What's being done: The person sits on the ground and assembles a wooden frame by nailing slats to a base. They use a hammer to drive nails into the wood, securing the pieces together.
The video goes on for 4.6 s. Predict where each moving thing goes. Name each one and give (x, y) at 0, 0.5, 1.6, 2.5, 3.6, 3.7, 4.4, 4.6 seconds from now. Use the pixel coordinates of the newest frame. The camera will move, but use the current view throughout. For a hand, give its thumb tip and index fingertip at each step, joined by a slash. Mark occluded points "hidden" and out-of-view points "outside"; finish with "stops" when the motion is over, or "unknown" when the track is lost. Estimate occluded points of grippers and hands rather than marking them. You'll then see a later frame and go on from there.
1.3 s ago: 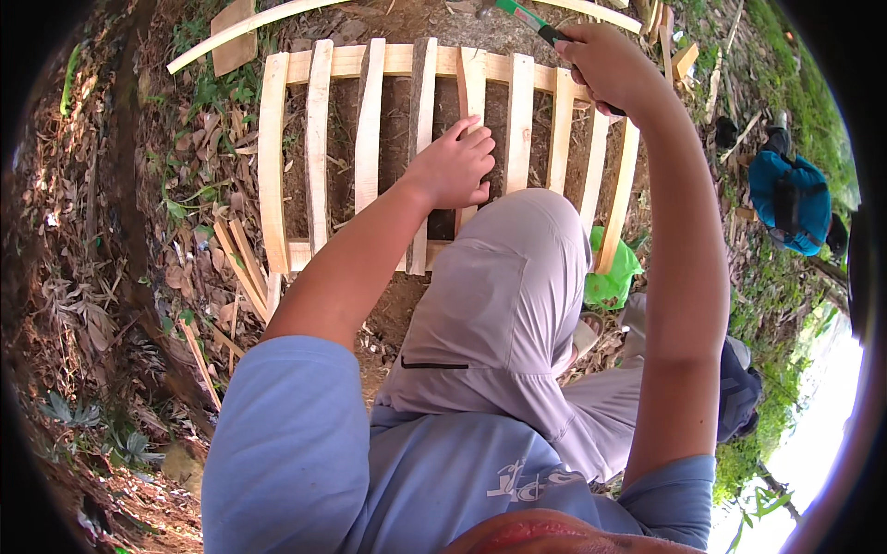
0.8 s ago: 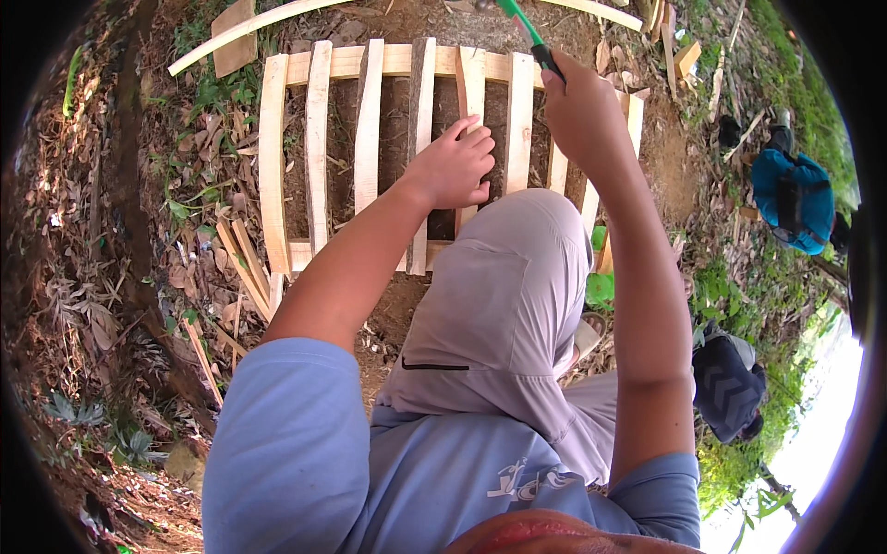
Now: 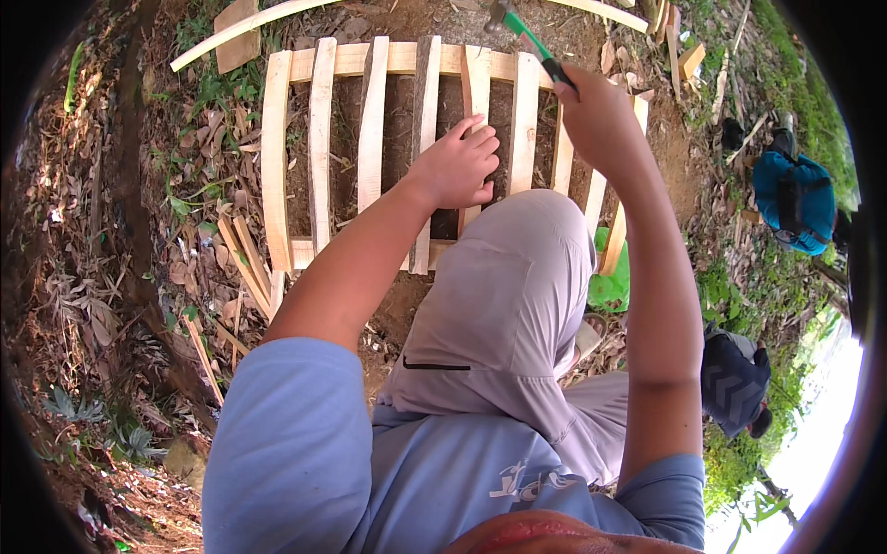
green and black handled hammer: (545, 57) (566, 18) (604, 17) (615, 24) (581, 32) (540, 59) (622, 26) (592, 43)
right hand: (563, 80)/(564, 86) (577, 52)/(573, 51) (598, 36)/(596, 20) (610, 35)/(604, 21) (583, 57)/(582, 50) (555, 100)/(555, 95) (615, 59)/(611, 35) (575, 87)/(579, 58)

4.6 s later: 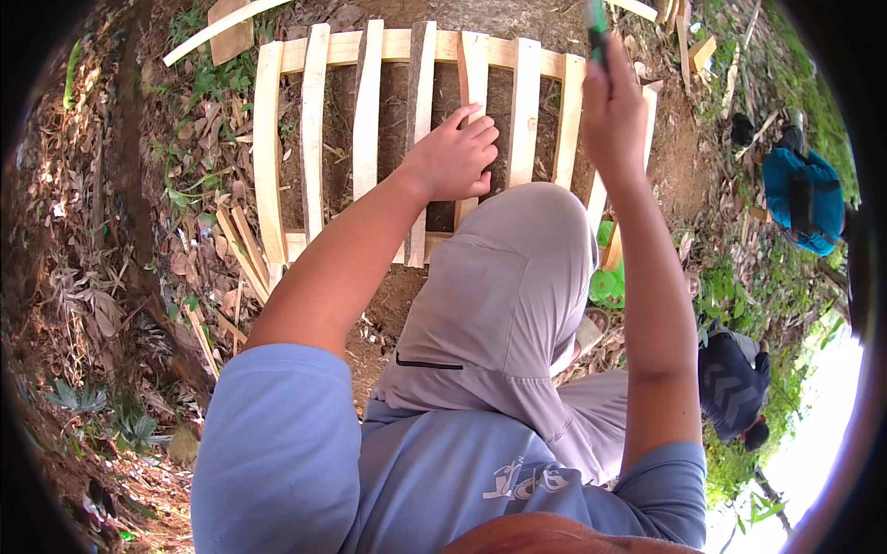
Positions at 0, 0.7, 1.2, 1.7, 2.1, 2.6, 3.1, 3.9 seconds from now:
green and black handled hammer: (597, 29) (587, 17) (598, 9) (598, 10) (570, 15) (599, 19) (551, 64) (570, 60)
right hand: (579, 75)/(583, 45) (596, 57)/(591, 32) (599, 47)/(596, 21) (582, 49)/(582, 23) (572, 55)/(576, 27) (583, 70)/(586, 41) (560, 102)/(563, 72) (560, 101)/(562, 71)

